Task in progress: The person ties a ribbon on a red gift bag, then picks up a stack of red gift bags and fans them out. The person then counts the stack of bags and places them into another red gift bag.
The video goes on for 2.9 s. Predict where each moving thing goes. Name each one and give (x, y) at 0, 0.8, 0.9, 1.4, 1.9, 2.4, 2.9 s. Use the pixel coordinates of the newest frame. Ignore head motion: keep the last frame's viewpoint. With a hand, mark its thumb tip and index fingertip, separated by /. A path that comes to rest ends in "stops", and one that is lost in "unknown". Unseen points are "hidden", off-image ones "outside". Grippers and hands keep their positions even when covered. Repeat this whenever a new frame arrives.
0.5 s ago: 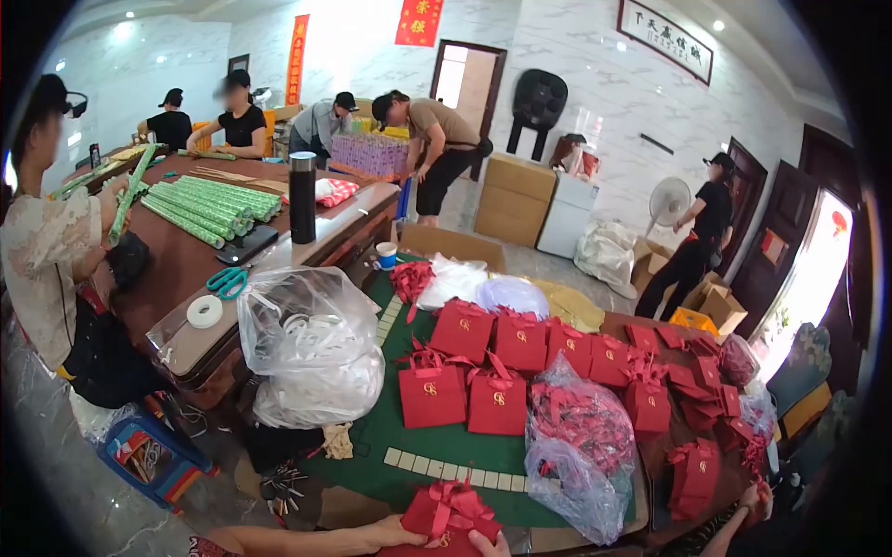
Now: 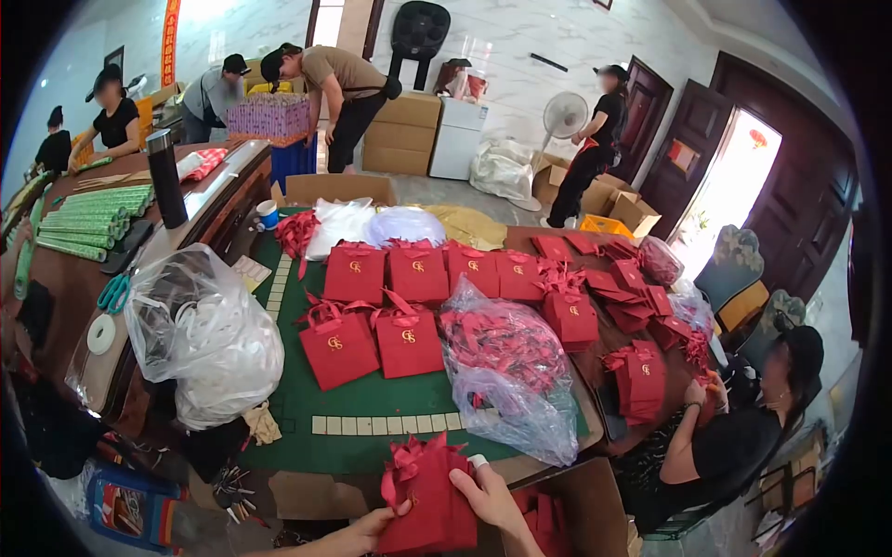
stack of red gift bags: (431, 504) (407, 482) (404, 483) (405, 468) (344, 343) (299, 242) (285, 269)
left hand: (407, 501)/(423, 505) (395, 484)/(405, 479) (398, 487)/(401, 472) (404, 473)/(393, 454) (335, 334)/(335, 328) (290, 231)/(289, 233) (281, 259)/(267, 255)
right hand: (450, 474)/(460, 469) (448, 494)/(450, 465) (437, 491)/(444, 467) (428, 468)/(438, 452) (419, 402)/(413, 389) (422, 420)/(423, 407) (418, 420)/(420, 405)

